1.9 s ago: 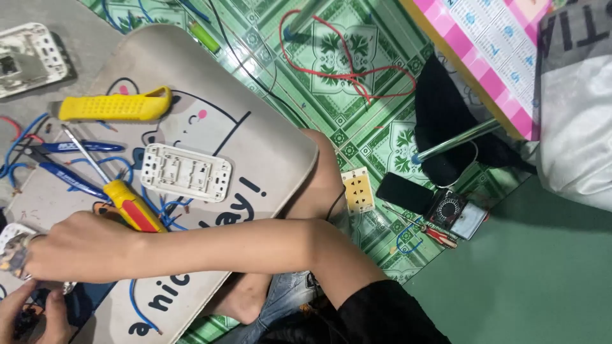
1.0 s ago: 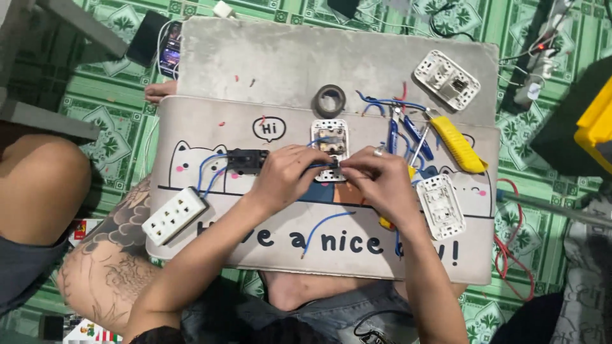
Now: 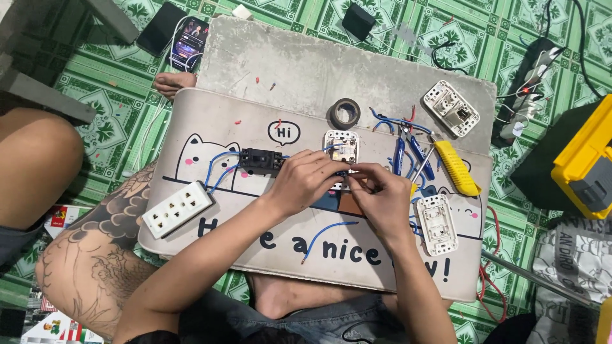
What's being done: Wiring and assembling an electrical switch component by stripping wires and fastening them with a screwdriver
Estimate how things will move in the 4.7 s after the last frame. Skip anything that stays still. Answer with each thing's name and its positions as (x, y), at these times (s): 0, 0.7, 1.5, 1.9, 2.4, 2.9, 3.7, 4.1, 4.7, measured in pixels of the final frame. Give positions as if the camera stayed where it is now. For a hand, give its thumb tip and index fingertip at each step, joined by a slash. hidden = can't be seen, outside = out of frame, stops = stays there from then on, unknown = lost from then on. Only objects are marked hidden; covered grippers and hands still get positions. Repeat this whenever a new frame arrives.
right hand: (352, 178)/(349, 166) (360, 191)/(350, 158) (369, 178)/(368, 175) (360, 177)/(359, 178) (356, 179)/(354, 178) (354, 178)/(353, 176) (355, 178)/(354, 179) stops

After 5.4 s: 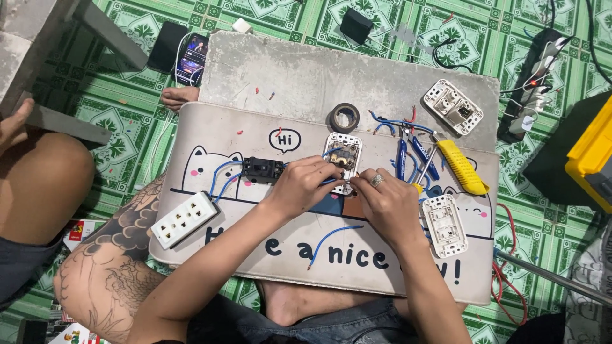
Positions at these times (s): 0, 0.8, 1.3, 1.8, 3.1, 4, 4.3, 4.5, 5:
white switch plate with blue wires attached: (341, 162) (341, 163) (342, 162) (340, 162) (341, 162) (339, 164) (343, 168) (344, 170) (344, 175)

